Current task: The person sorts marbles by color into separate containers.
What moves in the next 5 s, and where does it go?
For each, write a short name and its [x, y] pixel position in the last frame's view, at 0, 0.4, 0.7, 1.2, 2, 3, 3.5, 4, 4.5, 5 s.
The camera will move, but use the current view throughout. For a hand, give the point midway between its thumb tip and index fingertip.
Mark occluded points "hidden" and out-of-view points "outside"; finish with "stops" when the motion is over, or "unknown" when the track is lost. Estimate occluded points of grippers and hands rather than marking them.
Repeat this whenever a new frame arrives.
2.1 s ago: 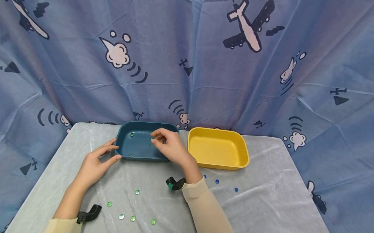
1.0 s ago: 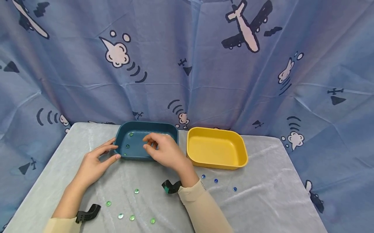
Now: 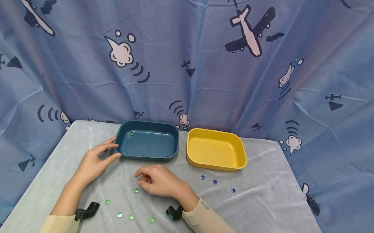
green glass marble: [136, 190] [136, 190] [136, 190] [136, 190] [140, 179] [164, 148] [169, 144] [156, 152] stops
right hand: [143, 180] [142, 189] [140, 192] [142, 192] [146, 180] [165, 150] [169, 146] [170, 144] [170, 145] [165, 150]

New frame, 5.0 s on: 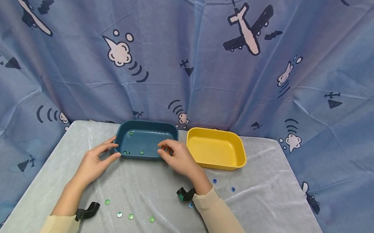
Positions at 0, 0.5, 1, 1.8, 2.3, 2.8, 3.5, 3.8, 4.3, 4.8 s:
green glass marble: [152, 219] [152, 219] [152, 219] [151, 219] [151, 219] [150, 219] [150, 207] [152, 196] [151, 182] [153, 167]
right hand: [164, 150] [161, 164] [156, 190] [153, 218] [156, 221] [156, 222] [158, 209] [159, 197] [158, 182] [160, 167]

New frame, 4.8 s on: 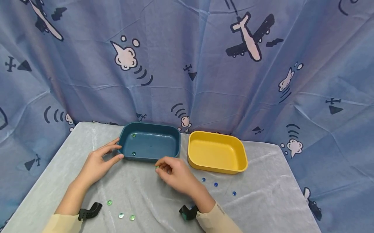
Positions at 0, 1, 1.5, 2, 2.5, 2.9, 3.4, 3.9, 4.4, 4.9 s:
green glass marble: [157, 167] [162, 150] [161, 151] [150, 147] stops
right hand: [163, 169] [167, 152] [167, 153] [165, 153] [162, 158] [148, 176] [141, 201] [136, 219] stops

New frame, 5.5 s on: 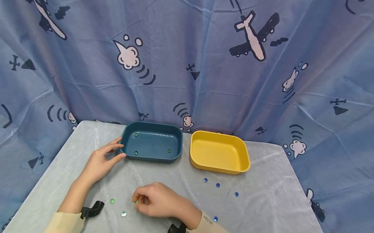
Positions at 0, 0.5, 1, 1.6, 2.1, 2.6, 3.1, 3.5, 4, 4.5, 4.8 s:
green glass marble: [136, 203] [146, 179] [151, 162] [160, 148] [162, 148] hidden hidden hidden hidden hidden hidden
right hand: [142, 204] [151, 181] [156, 163] [164, 150] [167, 149] [167, 150] [167, 149] [165, 149] [155, 153] [136, 164] [125, 175]

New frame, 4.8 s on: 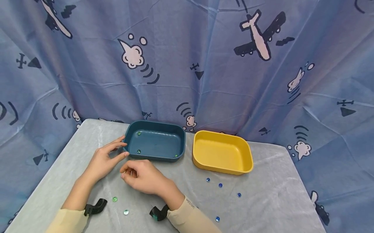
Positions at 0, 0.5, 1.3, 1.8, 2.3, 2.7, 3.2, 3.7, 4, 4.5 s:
green glass marble: [115, 199] [115, 199] [114, 199] [114, 199] [115, 195] [119, 182] [137, 161] [155, 149] [158, 149] [159, 150]
right hand: [128, 174] [120, 191] [118, 202] [119, 201] [120, 196] [125, 184] [143, 163] [159, 151] [163, 150] [164, 151]

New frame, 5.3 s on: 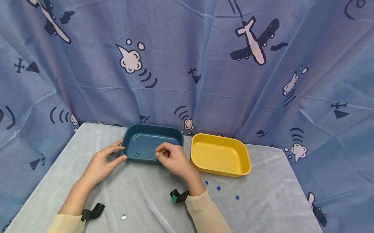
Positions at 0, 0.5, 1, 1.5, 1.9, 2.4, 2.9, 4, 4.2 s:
pale green glass marble: [123, 217] [123, 217] [123, 217] [123, 217] [123, 217] [124, 215] [123, 208] [160, 154] [162, 152]
right hand: [162, 154] [149, 168] [131, 197] [128, 216] [127, 220] [128, 218] [130, 210] [165, 155] [167, 153]

